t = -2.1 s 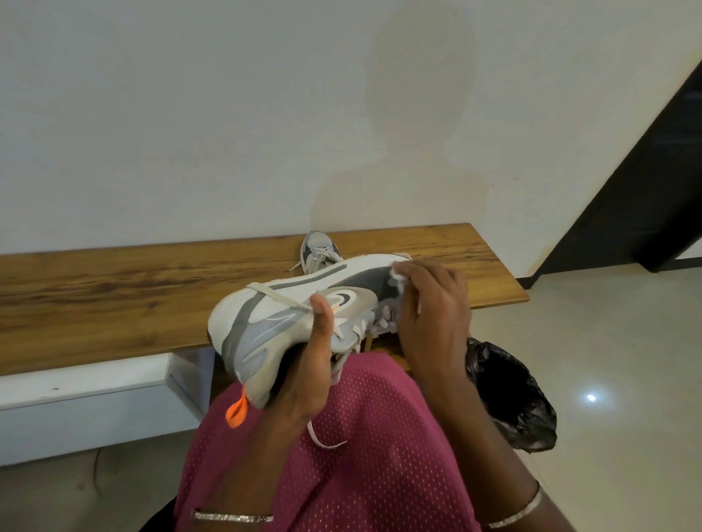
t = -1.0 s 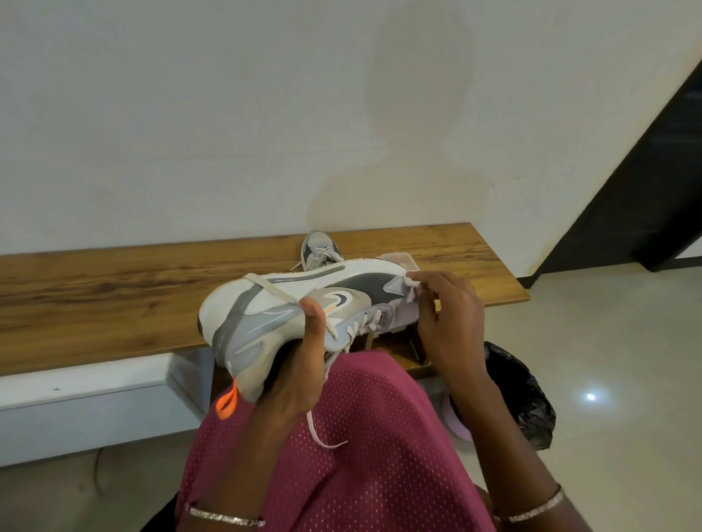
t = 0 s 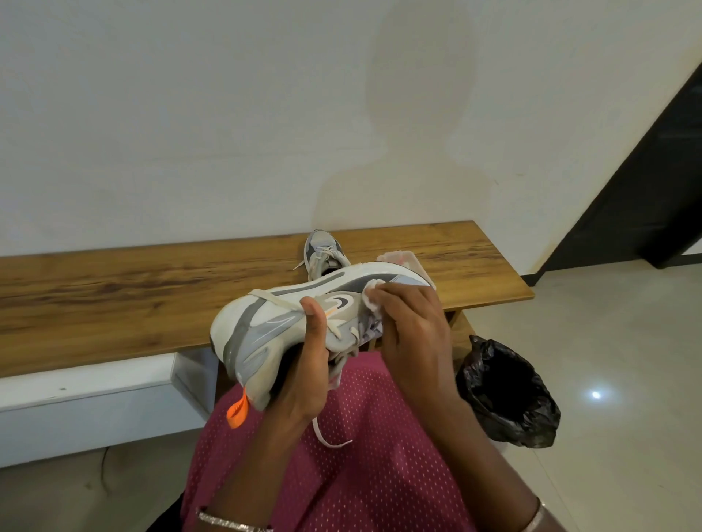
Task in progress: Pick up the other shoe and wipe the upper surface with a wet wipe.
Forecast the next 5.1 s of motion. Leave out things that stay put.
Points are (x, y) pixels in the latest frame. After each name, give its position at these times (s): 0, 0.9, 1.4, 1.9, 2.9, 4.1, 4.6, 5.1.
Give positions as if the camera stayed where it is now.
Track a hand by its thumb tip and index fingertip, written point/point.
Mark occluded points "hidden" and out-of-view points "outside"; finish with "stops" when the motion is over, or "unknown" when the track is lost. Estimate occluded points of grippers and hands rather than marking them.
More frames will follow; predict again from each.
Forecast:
grey and white sneaker with orange heel loop: (325, 313) (321, 306) (324, 311) (327, 317) (322, 315) (320, 325) (327, 331) (327, 325)
white wet wipe: (373, 294) (394, 292) (367, 300) (339, 321) (333, 329) (339, 311) (348, 299) (408, 290)
left hand: (318, 301)/(373, 322) (302, 294)/(355, 339) (305, 291)/(360, 303) (309, 297)/(363, 312) (300, 299)/(365, 322) (320, 309)/(372, 344) (338, 322)/(375, 356) (337, 320)/(353, 308)
right hand: (383, 307)/(378, 291) (401, 307)/(395, 289) (380, 311)/(369, 298) (361, 321)/(349, 310) (352, 331)/(333, 322) (363, 313)/(350, 302) (370, 301)/(350, 296) (421, 301)/(409, 289)

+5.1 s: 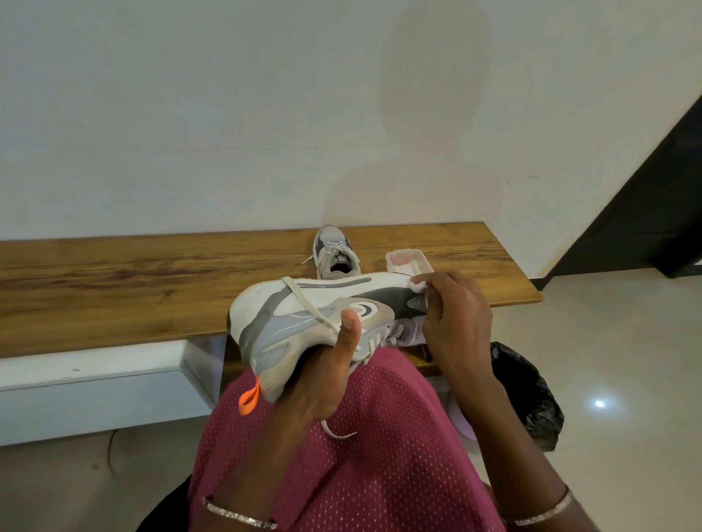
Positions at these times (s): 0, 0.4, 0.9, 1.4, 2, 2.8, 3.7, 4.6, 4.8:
grey and white sneaker with orange heel loop: (338, 316) (342, 321) (345, 321) (336, 320) (337, 322) (335, 323) (344, 327) (345, 336) (335, 329)
white wet wipe: (418, 285) (398, 286) (423, 287) (442, 303) (414, 294) (380, 287) (389, 297) (335, 313) (372, 294)
left hand: (350, 309)/(363, 301) (354, 309)/(366, 306) (366, 325)/(372, 301) (349, 314)/(363, 302) (348, 317)/(361, 299) (345, 313)/(361, 300) (356, 328)/(362, 304) (363, 324)/(371, 342) (334, 311)/(359, 318)
right hand: (431, 296)/(420, 284) (416, 302)/(409, 288) (430, 298)/(426, 283) (446, 316)/(445, 304) (427, 312)/(422, 294) (399, 306)/(388, 285) (409, 301)/(394, 293) (351, 313)/(335, 308) (390, 303)/(377, 293)

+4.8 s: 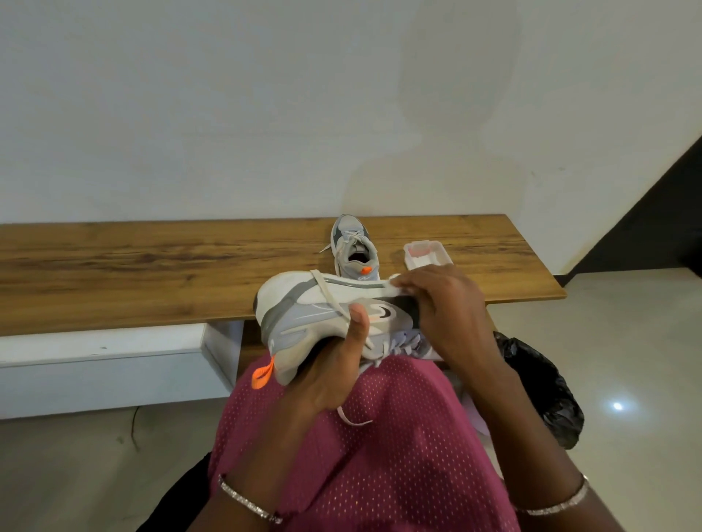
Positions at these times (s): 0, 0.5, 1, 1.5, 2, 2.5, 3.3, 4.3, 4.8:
grey and white sneaker with orange heel loop: (356, 317) (353, 317) (355, 320) (355, 321) (352, 308) (370, 326) (364, 331) (357, 277) (351, 258)
white wet wipe: (394, 283) (374, 296) (364, 308) (341, 312) (341, 325) (330, 327) (380, 299) (418, 287) (347, 304)
left hand: (358, 298)/(379, 307) (361, 300)/(393, 331) (362, 301)/(388, 354) (352, 301)/(383, 350) (317, 287)/(370, 336) (355, 302)/(395, 365) (417, 363)/(414, 335) (373, 349)/(380, 300) (338, 298)/(367, 260)
right hand: (411, 292)/(399, 282) (390, 300)/(374, 294) (383, 303)/(367, 302) (362, 318)/(345, 316) (356, 319)/(335, 311) (348, 324)/(320, 316) (398, 292)/(375, 292) (434, 291)/(431, 274) (363, 314)/(359, 299)

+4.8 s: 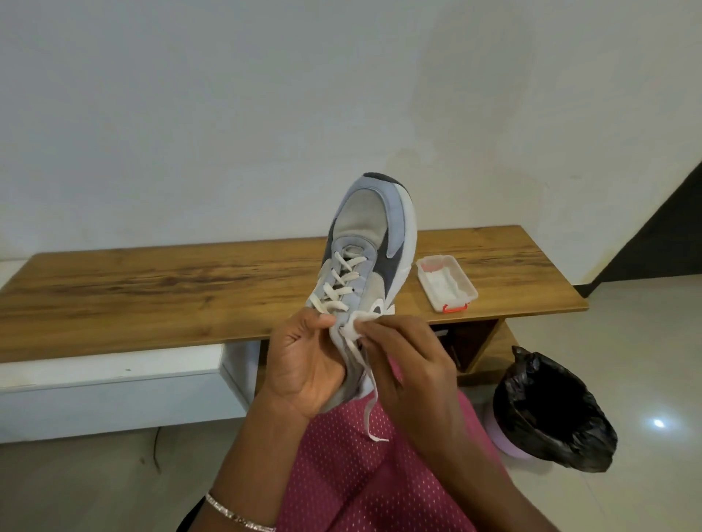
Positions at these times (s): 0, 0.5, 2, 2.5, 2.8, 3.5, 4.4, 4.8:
grey and white sneaker with orange heel loop: (360, 280) (369, 288) (354, 295) (359, 301) (369, 302) (368, 303) (361, 308) (348, 310)
white wet wipe: (358, 325) (358, 332) (354, 329) (374, 312) (387, 297) (392, 308) (353, 339) (355, 354)
left hand: (348, 320)/(376, 281) (335, 307)/(375, 288) (321, 296)/(359, 278) (322, 298)/(361, 284) (331, 296)/(370, 284) (327, 298)/(369, 284) (339, 291)/(377, 285) (322, 284)/(368, 277)
right hand: (374, 334)/(370, 319) (379, 341)/(370, 330) (379, 334)/(369, 316) (394, 328)/(389, 310) (405, 304)/(402, 287) (407, 313)/(404, 297) (365, 342)/(358, 332) (366, 365)/(357, 355)

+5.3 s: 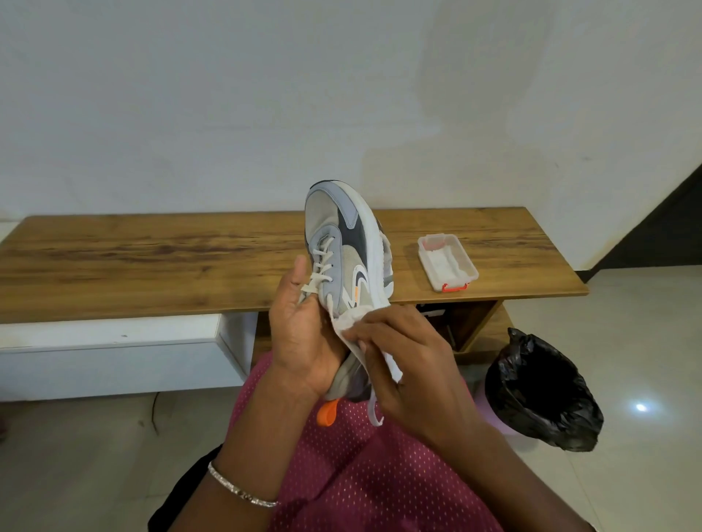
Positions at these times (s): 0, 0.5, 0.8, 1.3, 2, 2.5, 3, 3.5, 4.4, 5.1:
grey and white sneaker with orange heel loop: (349, 285) (350, 288) (351, 288) (336, 286) (354, 285) (358, 289) (353, 294) (341, 293) (346, 301) (354, 304)
white wet wipe: (350, 321) (365, 293) (371, 300) (374, 337) (380, 318) (371, 296) (351, 304) (343, 331) (344, 336) (363, 303)
left hand: (311, 257)/(364, 250) (305, 260)/(368, 258) (322, 262)/(377, 260) (304, 266)/(346, 257) (325, 287)/(362, 265) (339, 282)/(375, 262) (335, 267)/(374, 261) (328, 263)/(366, 258) (333, 269)/(367, 268) (366, 282)/(382, 291)
right hand: (366, 340)/(355, 329) (386, 322)/(373, 303) (388, 314)/(380, 288) (386, 337)/(379, 321) (395, 319)/(390, 309) (384, 304)/(379, 295) (368, 310)/(361, 302) (361, 330)/(352, 323) (370, 339)/(352, 330) (380, 312)/(369, 301)

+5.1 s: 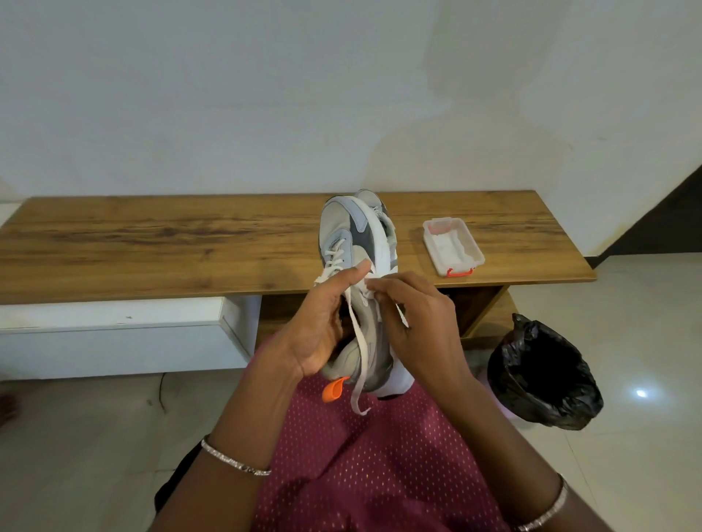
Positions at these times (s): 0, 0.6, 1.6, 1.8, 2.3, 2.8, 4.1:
grey and white sneaker with orange heel loop: (358, 287) (358, 278) (362, 254) (351, 251) (352, 256) (358, 257) (347, 274)
white wet wipe: (366, 286) (367, 281) (391, 278) (398, 317) (389, 282) (389, 273) (399, 316)
left hand: (369, 265)/(386, 274) (336, 243)/(370, 258) (374, 261)/(386, 259) (367, 255)/(368, 247) (367, 261)/(372, 254) (374, 262)/(378, 255) (327, 252)/(366, 247)
right hand: (383, 296)/(372, 284) (390, 294)/(378, 274) (411, 291)/(405, 274) (415, 323)/(410, 302) (407, 289)/(398, 278) (404, 273)/(394, 261) (419, 317)/(410, 302)

